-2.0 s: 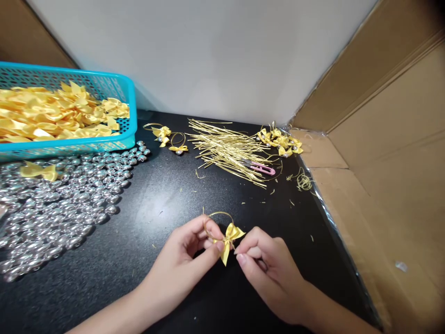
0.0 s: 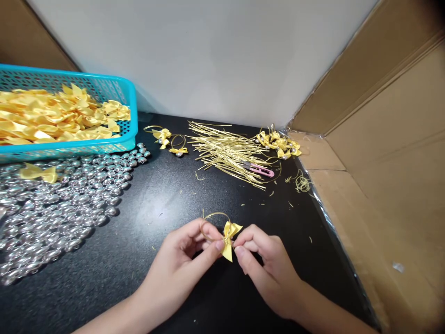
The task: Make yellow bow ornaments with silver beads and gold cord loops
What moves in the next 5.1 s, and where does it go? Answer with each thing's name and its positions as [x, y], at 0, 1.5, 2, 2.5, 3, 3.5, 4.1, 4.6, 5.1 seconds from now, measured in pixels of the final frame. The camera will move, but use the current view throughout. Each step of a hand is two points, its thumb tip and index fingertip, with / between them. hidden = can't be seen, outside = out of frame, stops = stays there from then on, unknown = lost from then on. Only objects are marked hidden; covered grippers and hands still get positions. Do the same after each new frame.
left hand: [226, 241]/[220, 252] [222, 245]/[223, 254] [221, 250]/[225, 256] [220, 244]/[223, 251] [222, 248]/[225, 254] [227, 247]/[227, 259] [221, 235]/[208, 236] [228, 247]/[220, 257] [229, 245]/[228, 253]
right hand: [238, 248]/[239, 259] [235, 244]/[238, 260] [236, 246]/[238, 260] [235, 244]/[237, 258] [237, 244]/[238, 258] [234, 244]/[236, 255] [228, 259]/[238, 258] [238, 251]/[244, 247] [237, 242]/[236, 249]

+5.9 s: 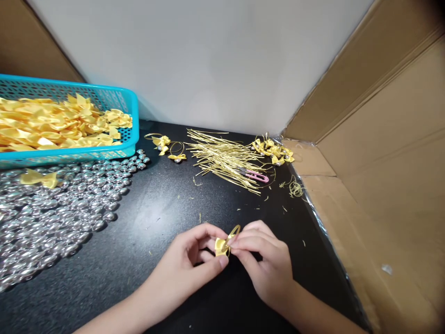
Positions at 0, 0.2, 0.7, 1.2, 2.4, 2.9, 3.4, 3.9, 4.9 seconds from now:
left hand: [230, 255]/[230, 249] [229, 246]/[226, 251] [225, 241]/[221, 250] [228, 244]/[222, 250] [228, 248]/[222, 254] [226, 248]/[224, 255] [231, 251]/[234, 250] [230, 254]/[228, 260] [227, 241]/[218, 243]
right hand: [234, 245]/[227, 253] [233, 244]/[226, 253] [243, 240]/[242, 241] [235, 246]/[242, 244] [268, 220]/[275, 220] [255, 215]/[256, 214] [246, 221]/[244, 220] [260, 223]/[261, 223] [255, 242]/[252, 245]

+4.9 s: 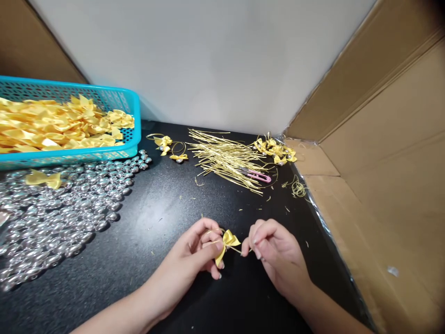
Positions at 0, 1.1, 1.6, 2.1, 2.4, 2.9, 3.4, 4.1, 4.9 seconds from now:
yellow bow ornament with gold loop: [226, 245] [233, 263] [232, 254] [233, 252] [233, 253] [231, 252] [230, 249] [225, 242] [226, 238]
left hand: [229, 242]/[221, 243] [243, 267]/[250, 259] [240, 257]/[240, 280] [237, 255]/[247, 249] [236, 256]/[236, 254] [232, 251]/[225, 258] [234, 251]/[232, 249] [224, 249]/[229, 242] [228, 240]/[228, 239]
right hand: [258, 243]/[255, 246] [274, 236]/[271, 242] [284, 234]/[284, 243] [287, 232]/[285, 241] [240, 246]/[245, 235] [233, 242]/[232, 253] [231, 243]/[232, 250] [279, 227]/[271, 224] [229, 266]/[234, 266]

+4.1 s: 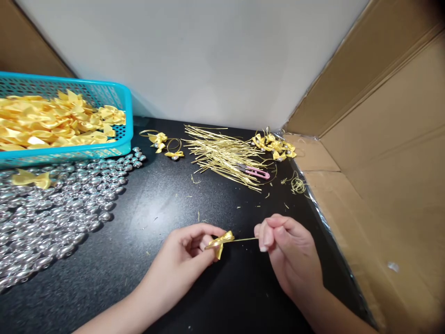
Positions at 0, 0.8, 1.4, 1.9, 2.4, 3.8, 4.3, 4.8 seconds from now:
yellow bow ornament with gold loop: [221, 241] [223, 237] [225, 242] [223, 247] [222, 250] [231, 252] [227, 247] [226, 242]
left hand: [221, 248]/[227, 241] [225, 239]/[225, 238] [230, 244]/[227, 249] [227, 248]/[224, 254] [229, 249]/[225, 257] [230, 255]/[226, 261] [229, 250]/[222, 256] [229, 246]/[219, 251]
right hand: [277, 225]/[269, 223] [226, 266]/[230, 267] [226, 249]/[227, 242] [235, 243]/[240, 221] [232, 253]/[234, 247] [227, 246]/[232, 245] [232, 245]/[235, 247] [233, 251]/[234, 249]

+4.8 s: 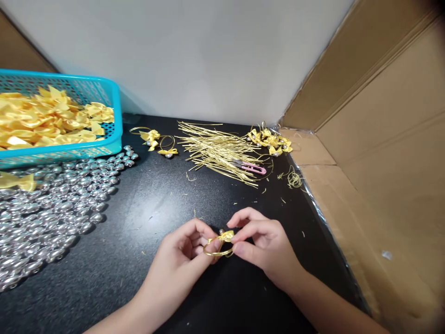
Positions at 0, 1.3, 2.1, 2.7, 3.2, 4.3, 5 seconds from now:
yellow bow ornament with gold loop: [222, 238] [217, 235] [216, 234] [221, 238] [218, 240] [216, 235] [222, 249]
left hand: [225, 242]/[215, 248] [219, 242]/[209, 249] [216, 242]/[207, 249] [223, 244]/[214, 250] [220, 244]/[213, 250] [216, 241]/[212, 249] [220, 255]/[220, 267]
right hand: [229, 247]/[230, 245] [222, 241]/[221, 255] [223, 250]/[228, 265] [221, 244]/[235, 261] [239, 248]/[226, 250] [234, 249]/[235, 261] [239, 235]/[237, 246]

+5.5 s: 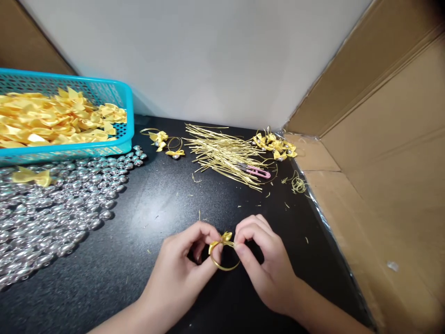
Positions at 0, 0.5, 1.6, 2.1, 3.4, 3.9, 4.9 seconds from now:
yellow bow ornament with gold loop: [221, 242] [225, 254] [224, 251] [222, 246] [225, 243] [224, 243] [220, 235]
left hand: [221, 246]/[217, 253] [222, 262]/[215, 271] [224, 259]/[216, 266] [224, 250]/[213, 256] [225, 249]/[230, 257] [228, 248]/[227, 241] [220, 239]/[224, 237]
right hand: [240, 243]/[240, 254] [242, 236]/[241, 247] [242, 238]/[241, 248] [239, 242]/[241, 251] [240, 229]/[229, 229] [235, 244]/[230, 241] [233, 241]/[232, 223]

